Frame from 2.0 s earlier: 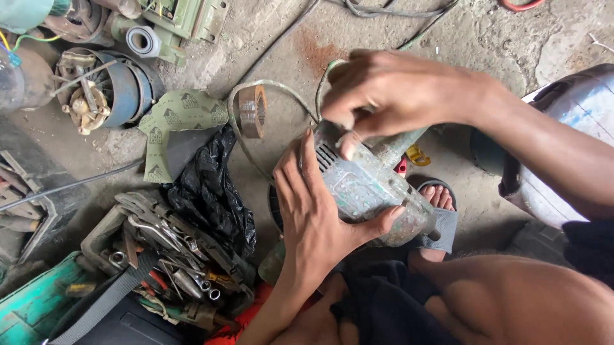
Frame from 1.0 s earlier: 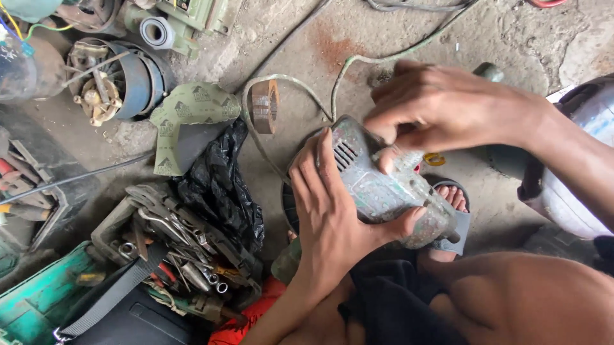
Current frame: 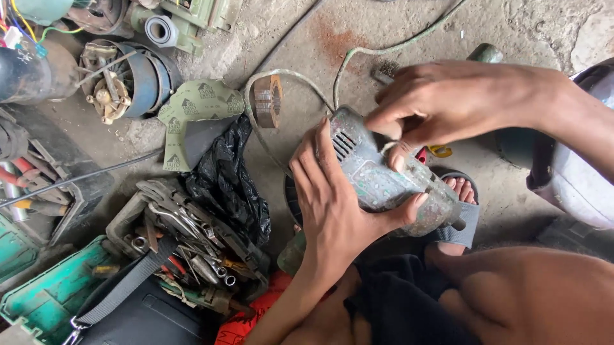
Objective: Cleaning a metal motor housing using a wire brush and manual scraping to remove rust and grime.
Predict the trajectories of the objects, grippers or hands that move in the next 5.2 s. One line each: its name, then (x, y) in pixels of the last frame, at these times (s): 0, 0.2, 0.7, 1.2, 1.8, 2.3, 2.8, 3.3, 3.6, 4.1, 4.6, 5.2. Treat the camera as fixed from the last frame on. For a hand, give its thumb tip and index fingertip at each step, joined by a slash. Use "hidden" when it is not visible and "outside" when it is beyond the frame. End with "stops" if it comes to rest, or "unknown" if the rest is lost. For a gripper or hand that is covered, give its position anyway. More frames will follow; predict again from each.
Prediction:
worn green metal electric drill: (386, 182) (382, 185) (381, 185) (378, 183) (376, 185) (371, 187) (375, 200) (369, 197) stops
small folded piece of sandpaper: (390, 148) (364, 137) (386, 151) (352, 126) (380, 150) (352, 136) (382, 165) (355, 141) (363, 147) (344, 134) (379, 167) (353, 142)
left hand: (425, 198)/(322, 125) (421, 200)/(320, 127) (420, 199)/(316, 125) (417, 200)/(321, 129) (415, 198)/(316, 126) (411, 203)/(314, 132) (410, 207)/(313, 138) (406, 207)/(310, 140) (405, 206)/(306, 139) (405, 204)/(304, 140) (404, 205)/(306, 139) (405, 211)/(309, 139)
right hand: (398, 164)/(409, 138) (374, 161)/(394, 128) (402, 163)/(401, 142) (364, 155)/(386, 122) (375, 167)/(405, 134) (357, 159)/(385, 134) (378, 183)/(401, 154) (355, 165)/(386, 134) (361, 170)/(386, 145) (352, 159)/(376, 128) (374, 182)/(390, 155) (364, 166)/(380, 137)

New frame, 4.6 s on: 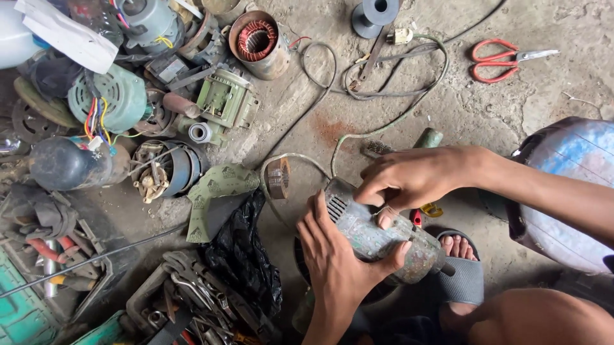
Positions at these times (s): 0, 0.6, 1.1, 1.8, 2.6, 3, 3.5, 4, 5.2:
small folded piece of sandpaper: (382, 212) (358, 193) (376, 200) (379, 203) (357, 182) (351, 187) (381, 209) (351, 185) (377, 202)
right hand: (380, 225)/(390, 201) (370, 213)/(380, 187) (380, 209)/(385, 193) (377, 218)/(390, 190) (362, 202)/(384, 178) (363, 201)/(379, 175) (382, 223)/(398, 196) (358, 206)/(375, 182) (373, 211)/(388, 190)

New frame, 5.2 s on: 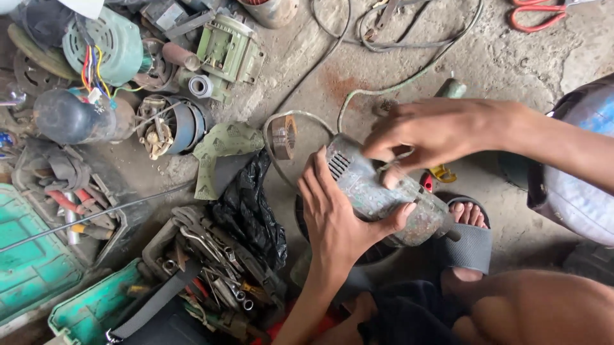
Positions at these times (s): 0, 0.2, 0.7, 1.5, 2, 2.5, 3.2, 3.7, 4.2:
small folded piece of sandpaper: (386, 171) (355, 147) (378, 165) (379, 163) (353, 140) (389, 168) (396, 171) (354, 139) (383, 164)
right hand: (382, 180)/(399, 158) (362, 167)/(381, 146) (377, 178)/(386, 154) (383, 177)/(373, 160) (365, 163)/(376, 135) (393, 181)/(401, 158) (396, 186)/(409, 156) (362, 158)/(383, 127) (383, 176)/(396, 150)

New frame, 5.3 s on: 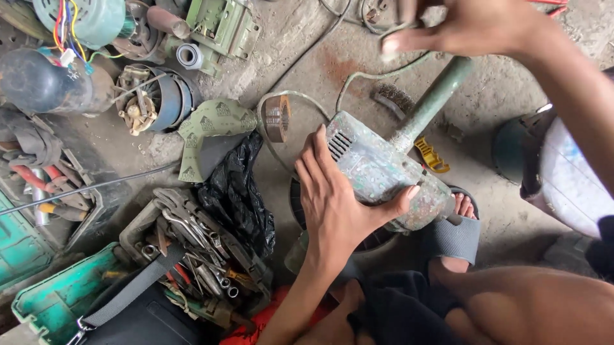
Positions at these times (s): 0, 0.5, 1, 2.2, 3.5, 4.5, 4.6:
worn green metal electric drill: (379, 172) (372, 162) (372, 165) (381, 169) (382, 170) (363, 167) (365, 172)
small folded piece of sandpaper: (389, 50) (518, 40) (513, 53) (501, 39) (402, 129) (366, 135) (370, 138)
left hand: (414, 186)/(317, 129) (416, 186)/(314, 120) (415, 188)/(315, 120) (434, 229)/(401, 149) (368, 170)/(329, 118) (362, 186)/(316, 113) (364, 183)/(331, 120)
right hand: (388, 54)/(408, 31) (513, 36)/(509, 39) (512, 41)/(515, 46) (493, 41)/(510, 31) (403, 123)/(407, 109) (372, 149)/(367, 134) (376, 153)/(369, 137)

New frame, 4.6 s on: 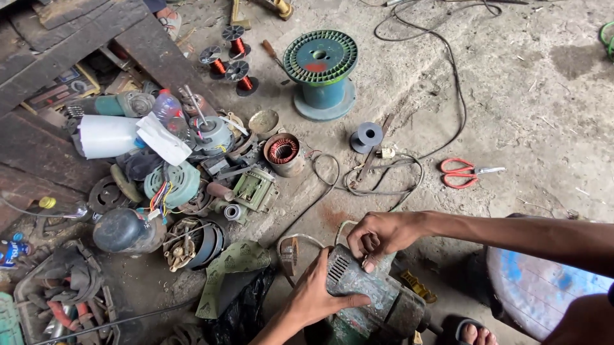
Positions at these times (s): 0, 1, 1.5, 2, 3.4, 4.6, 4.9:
worn green metal electric drill: (366, 291) (374, 302) (371, 312) (363, 301) (356, 296) (370, 284) (368, 293)
small folded piece of sandpaper: (366, 262) (366, 265) (373, 283) (369, 271) (362, 266) (386, 262) (386, 270)
left hand: (366, 300)/(335, 250) (361, 261)/(343, 266) (347, 266)/(344, 269) (347, 259)/(332, 268) (296, 263)/(299, 247) outside/(312, 304) outside/(306, 308)
right hand: (372, 274)/(364, 261) (374, 278)/(376, 265) (374, 290)/(379, 273) (375, 281)/(375, 265) (368, 281)/(369, 261) (387, 276)/(390, 259) (389, 285)/(392, 268)

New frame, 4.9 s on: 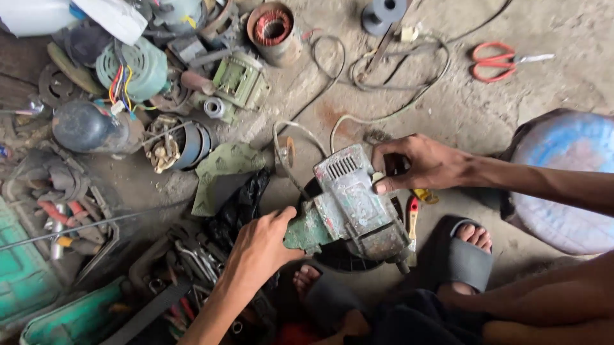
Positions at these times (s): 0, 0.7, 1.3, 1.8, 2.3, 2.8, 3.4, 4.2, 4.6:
worn green metal electric drill: (355, 201) (355, 206) (363, 208) (364, 210) (359, 213) (360, 215) (360, 214) (362, 233) (362, 233)
small folded piece of sandpaper: (378, 179) (368, 178) (373, 200) (362, 187) (360, 185) (369, 200) (380, 156) (375, 195) (377, 188)
left hand: (295, 253)/(291, 215) (397, 226)/(327, 149) (406, 227)/(334, 153) (406, 217)/(333, 154) (402, 216)/(331, 157) (405, 220)/(332, 162) (376, 190)/(336, 144) (385, 201)/(370, 181) (373, 196)/(364, 190)
right hand: (379, 194)/(384, 177) (377, 186)/(374, 177) (384, 190)/(358, 182) (378, 184)/(359, 173) (369, 193)/(376, 177) (376, 198)/(379, 181) (387, 161)/(393, 150) (388, 200)/(382, 185) (379, 195)/(375, 184)

